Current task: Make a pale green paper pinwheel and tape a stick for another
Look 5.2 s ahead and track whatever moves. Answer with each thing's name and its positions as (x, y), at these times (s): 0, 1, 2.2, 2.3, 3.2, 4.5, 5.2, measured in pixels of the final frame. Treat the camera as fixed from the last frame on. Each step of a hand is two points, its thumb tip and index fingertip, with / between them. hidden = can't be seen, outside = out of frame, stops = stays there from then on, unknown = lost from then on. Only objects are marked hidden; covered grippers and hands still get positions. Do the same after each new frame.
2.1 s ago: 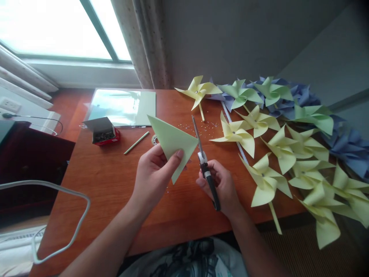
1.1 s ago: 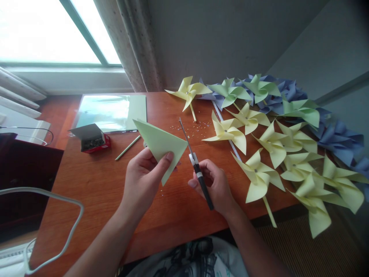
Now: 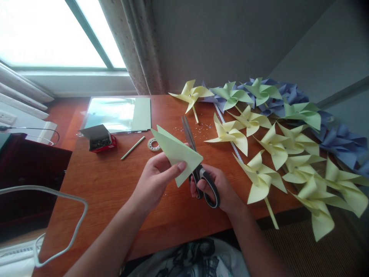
pale green paper square: (178, 154) (178, 153) (155, 144) (156, 144) (180, 152) (194, 173) (190, 175)
black and white scissors: (197, 168) (197, 173) (203, 155) (201, 155) (203, 162) stops
left hand: (189, 164)/(190, 149) (187, 161)/(191, 157) (165, 150)/(166, 144) (167, 150)/(168, 144) (187, 162)/(188, 166) (187, 185)/(188, 176) (185, 183)/(187, 175)
right hand: (197, 181)/(196, 181) (207, 176)/(198, 169) (208, 177)/(209, 171) (210, 177)/(212, 171) (209, 175)/(213, 158) (209, 180)/(222, 150) (214, 173)/(211, 166)

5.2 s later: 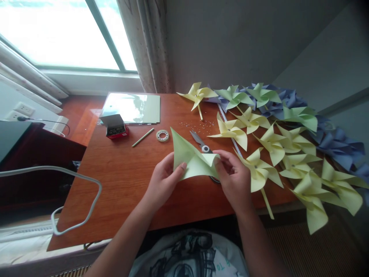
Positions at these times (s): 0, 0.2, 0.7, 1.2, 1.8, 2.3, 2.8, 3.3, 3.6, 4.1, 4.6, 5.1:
pale green paper square: (194, 158) (200, 156) (196, 163) (196, 162) (184, 142) (174, 112) (162, 111) (160, 114) (158, 114) (168, 118) stops
black and white scissors: (205, 148) (205, 148) (205, 148) (205, 148) (205, 148) (207, 149) (224, 147) (202, 159) (196, 166) stops
left hand: (190, 163)/(191, 159) (188, 166)/(191, 163) (190, 170)/(193, 162) (189, 169)/(193, 161) (186, 162)/(184, 164) (186, 142)/(183, 141) (173, 137)/(172, 141) (171, 136)/(171, 141) (173, 137)/(173, 144) (181, 142)/(180, 149) stops
right hand: (215, 159)/(212, 154) (222, 155)/(221, 150) (220, 154)/(218, 159) (218, 150)/(217, 158) (225, 151)/(220, 152) (215, 168)/(217, 163) (218, 172)/(216, 169) (205, 180)/(204, 181) (199, 188)/(200, 187) stops

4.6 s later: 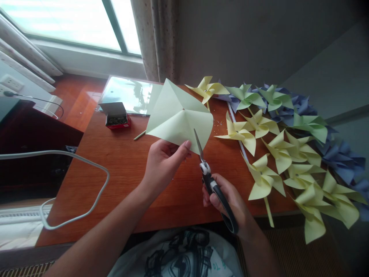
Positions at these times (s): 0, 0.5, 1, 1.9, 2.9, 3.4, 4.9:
pale green paper square: (181, 114) (182, 115) (182, 115) (182, 115) (181, 116) (182, 115) (176, 122)
black and white scissors: (205, 168) (206, 169) (206, 168) (205, 169) (205, 169) (204, 169) (200, 174)
left hand: (193, 143)/(190, 151) (194, 144)/(191, 152) (194, 144)/(192, 150) (195, 144)/(192, 152) (195, 144)/(191, 151) (194, 144)/(191, 151) (182, 137)/(183, 134)
right hand: (210, 194)/(207, 191) (209, 194)/(207, 190) (209, 194)/(207, 191) (208, 194)/(206, 190) (209, 194)/(206, 190) (208, 195)/(206, 191) (199, 204)/(206, 197)

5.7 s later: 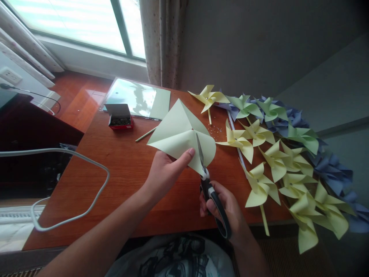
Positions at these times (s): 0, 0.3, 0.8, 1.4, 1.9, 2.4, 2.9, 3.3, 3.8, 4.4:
pale green paper square: (187, 133) (186, 132) (186, 132) (184, 128) (187, 129) (189, 131) (188, 131) (178, 122) (189, 136) (221, 149)
black and white scissors: (205, 176) (205, 175) (205, 175) (205, 175) (205, 175) (206, 175) (206, 175) (201, 179) (264, 176) (276, 148)
left hand: (197, 148)/(196, 146) (195, 148)/(196, 145) (196, 148)/(196, 144) (196, 148)/(196, 145) (198, 149)/(197, 144) (199, 151)/(199, 147) (199, 152)/(198, 146) (190, 146)/(190, 140) (194, 154)/(195, 142) (178, 141)/(205, 147)
right hand: (206, 201)/(204, 198) (206, 200)/(204, 197) (203, 202)/(204, 198) (206, 202)/(205, 200) (206, 200)/(204, 201) (206, 199)/(203, 198) (203, 199)/(203, 199) (199, 209)/(201, 203) (239, 203)/(239, 192) (241, 159)/(247, 154)

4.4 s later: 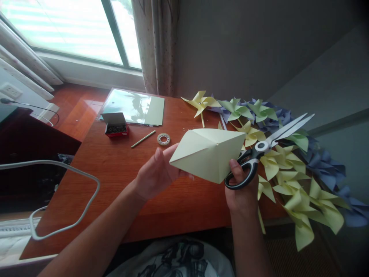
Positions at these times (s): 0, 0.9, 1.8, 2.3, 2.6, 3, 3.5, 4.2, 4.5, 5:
pale green paper square: (210, 151) (178, 135) (167, 135) (178, 142) (187, 146) (194, 151) (194, 151) (174, 133) (178, 136) (181, 139)
black and white scissors: (261, 147) (220, 171) (204, 189) (209, 178) (241, 161) (240, 145) (235, 147) (210, 184) (199, 185) (198, 180)
left hand: (166, 145)/(194, 150) (181, 147)/(180, 153) (175, 146)/(174, 147) (183, 151)/(181, 151) (188, 155)/(186, 153) (192, 159)/(189, 155) (197, 164)/(195, 164) (182, 149)/(179, 159) (185, 151)/(183, 160) (189, 154)/(186, 164)
right hand: (230, 159)/(236, 154) (216, 195)/(214, 191) (207, 215)/(205, 211) (207, 202)/(207, 199) (220, 182)/(219, 169) (219, 163)/(222, 158) (213, 165)/(220, 157) (209, 208)/(208, 199) (198, 211)/(200, 205) (200, 205)/(199, 202)

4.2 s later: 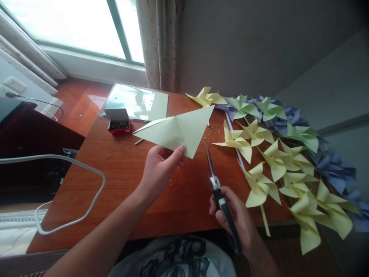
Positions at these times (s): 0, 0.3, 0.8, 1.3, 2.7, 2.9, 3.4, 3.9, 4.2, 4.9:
pale green paper square: (179, 131) (183, 134) (186, 137) (187, 138) (187, 137) (187, 137) (186, 137) (185, 138) (185, 138) (185, 143)
black and white scissors: (215, 184) (204, 185) (203, 180) (203, 179) (203, 178) (203, 178) (203, 178) (203, 178) (203, 178) (204, 182)
left hand: (186, 147)/(184, 158) (190, 150)/(187, 160) (194, 153)/(191, 163) (195, 154)/(192, 165) (195, 154)/(191, 166) (195, 155)/(191, 165) (196, 154)/(191, 166) (195, 154)/(191, 166) (195, 154)/(191, 166) (190, 150)/(185, 160)
right hand: (215, 209)/(212, 199) (203, 212)/(204, 205) (205, 206)/(203, 202) (204, 205)/(204, 202) (203, 203)/(204, 201) (202, 204)/(204, 202) (203, 203)/(205, 202) (202, 204)/(206, 203) (201, 204)/(206, 204) (201, 210)/(206, 205)

